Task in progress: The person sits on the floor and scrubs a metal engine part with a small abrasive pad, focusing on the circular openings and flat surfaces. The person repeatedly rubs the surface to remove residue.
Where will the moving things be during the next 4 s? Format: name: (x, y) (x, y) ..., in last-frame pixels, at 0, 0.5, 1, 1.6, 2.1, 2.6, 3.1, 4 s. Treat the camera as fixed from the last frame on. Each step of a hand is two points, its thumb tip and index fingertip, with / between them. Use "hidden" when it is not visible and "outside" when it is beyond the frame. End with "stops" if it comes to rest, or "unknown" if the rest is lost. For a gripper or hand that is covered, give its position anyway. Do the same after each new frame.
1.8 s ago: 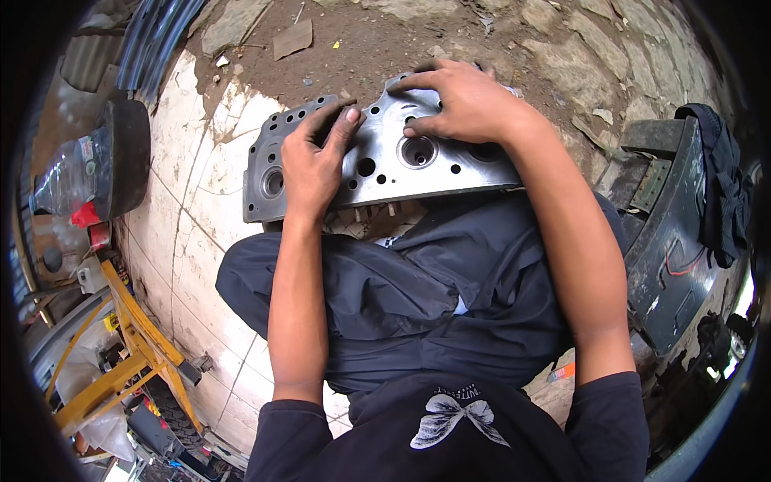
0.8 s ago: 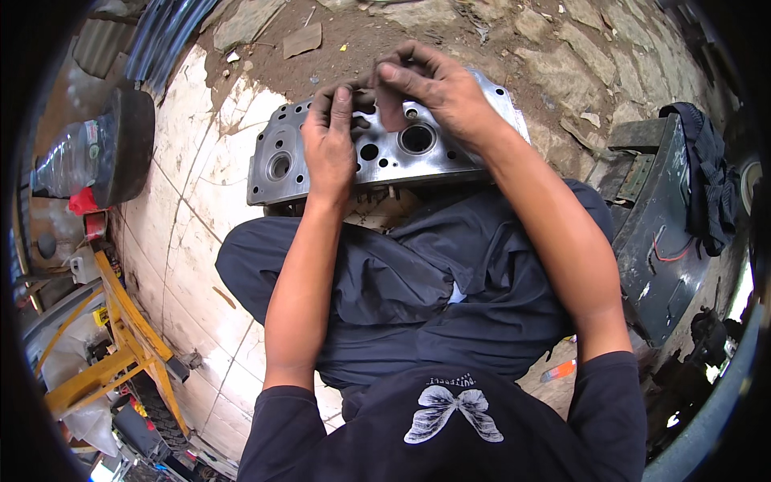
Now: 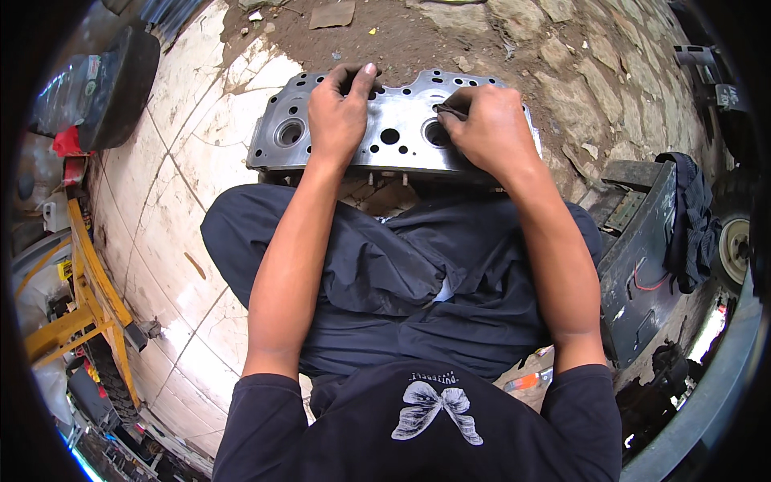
right hand: (447, 111)/(453, 105) (435, 118)/(440, 106) (438, 117)/(440, 107) (435, 116)/(438, 106) (436, 113)/(440, 105) (432, 111)/(435, 97) (436, 113)/(440, 101) (443, 115)/(453, 106)

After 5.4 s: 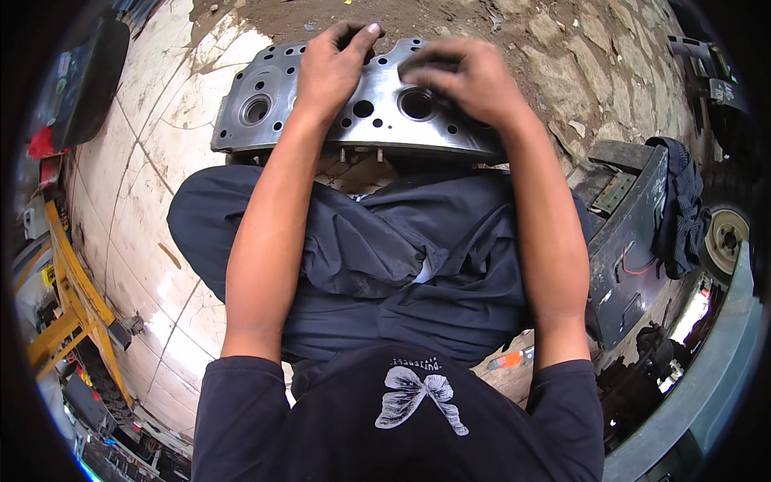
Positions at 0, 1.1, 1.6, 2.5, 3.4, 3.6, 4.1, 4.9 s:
small brown abrasive pad: (428, 69) hidden (512, 32) (492, 98) (484, 102) (486, 92) (484, 98) (480, 111)
left hand: (378, 30)/(372, 35) (442, 144)/(445, 81) (377, 108)/(369, 98) (416, 101)/(401, 74) (415, 79)/(405, 67) (417, 78)/(407, 67) (410, 72)/(400, 63) (402, 74)/(390, 71)
right hand: (411, 79)/(410, 65) (490, 1)/(492, 2) (506, 1)/(506, 3) (484, 100)/(490, 88) (472, 105)/(475, 94) (478, 94)/(482, 83) (473, 106)/(475, 94) (465, 110)/(464, 95)

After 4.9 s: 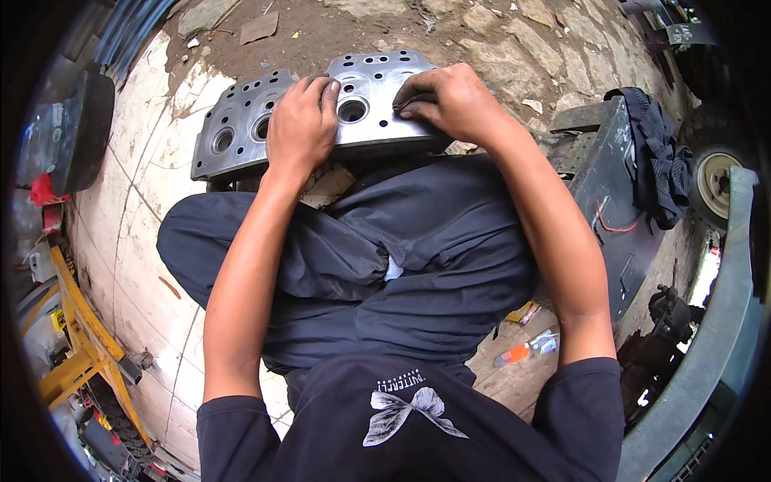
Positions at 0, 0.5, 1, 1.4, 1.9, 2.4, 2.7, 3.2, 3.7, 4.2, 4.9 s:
small brown abrasive pad: (416, 100) (407, 88) (417, 91) (410, 93) (406, 90) (402, 85) (402, 82) (413, 98) (409, 94) (410, 85) (411, 84)

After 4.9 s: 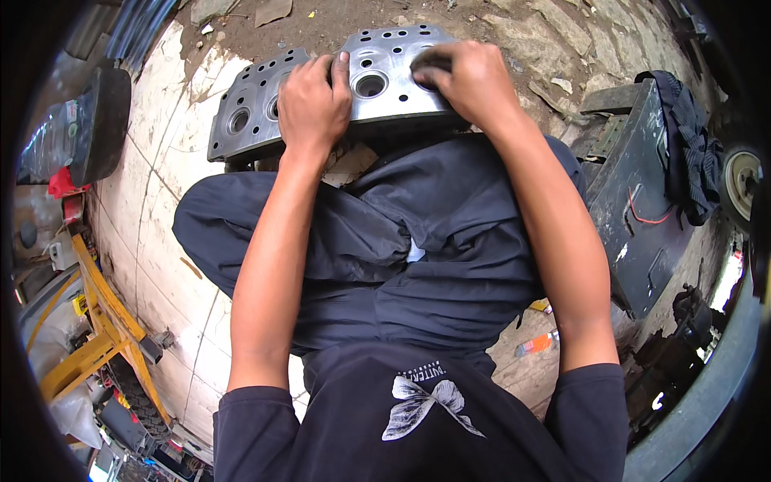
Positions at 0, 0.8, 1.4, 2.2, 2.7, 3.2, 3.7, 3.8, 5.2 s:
small brown abrasive pad: (431, 64) (406, 74) (432, 65) (429, 62) (427, 62) (427, 60) (469, 37) (475, 36) (416, 26)
left hand: (343, 55)/(333, 67) (338, 56)/(327, 68) (342, 57)/(329, 65) (349, 56)/(332, 60) (351, 56)/(333, 58) (353, 58)/(333, 58) (343, 57)/(332, 64) (344, 58)/(332, 63) (376, 27)/(393, 36)
right hand: (419, 72)/(420, 58) (391, 79)/(395, 66) (423, 70)/(422, 55) (418, 66)/(420, 52) (423, 63)/(426, 53) (417, 62)/(427, 50) (446, 35)/(454, 29) (447, 37)/(457, 29) (415, 27)/(423, 1)

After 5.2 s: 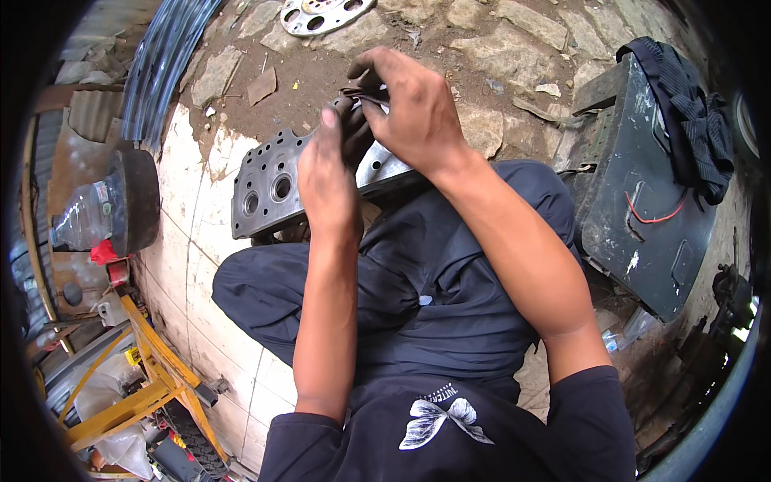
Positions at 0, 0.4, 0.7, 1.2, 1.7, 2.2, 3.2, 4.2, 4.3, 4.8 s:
small brown abrasive pad: (365, 95) (340, 105) (352, 136) (366, 128) (373, 128) (370, 124) (369, 131) (328, 104) (329, 108) (402, 93)
left hand: (328, 112)/(353, 107) (314, 95)/(335, 94) (364, 137)/(355, 126) (381, 131)/(370, 121) (384, 127)/(373, 120) (387, 125)/(375, 115) (386, 131)/(376, 124) (300, 105)/(325, 87) (301, 99)/(328, 82) (312, 161)/(306, 159)
right hand: (365, 96)/(361, 70) (346, 122)/(325, 72) (399, 37)/(410, 16) (393, 47)/(404, 25) (405, 47)/(411, 21) (412, 45)/(420, 24) (398, 45)/(414, 23) (326, 110)/(327, 89) (332, 112)/(330, 87) (379, 96)/(386, 84)

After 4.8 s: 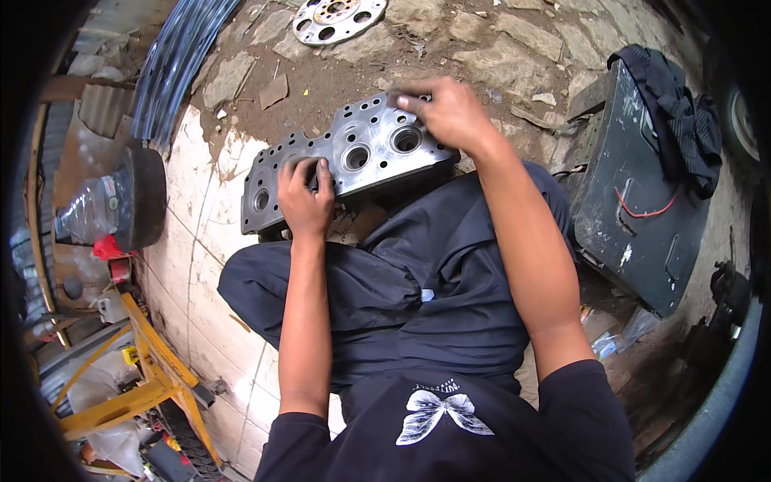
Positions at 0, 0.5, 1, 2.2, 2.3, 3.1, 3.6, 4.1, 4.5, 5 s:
small brown abrasive pad: (410, 98) (410, 124) (422, 117) (408, 123) (410, 128) (427, 110) (408, 128) (412, 123) (407, 125) (419, 134)
right hand: (389, 100)/(394, 89) (405, 130)/(407, 117) (413, 123)/(416, 110) (405, 130)/(403, 119) (404, 134)/(402, 123) (415, 117)/(418, 103) (401, 136)/(402, 125) (407, 128)/(406, 115) (403, 135)/(400, 125) (410, 142)/(405, 130)

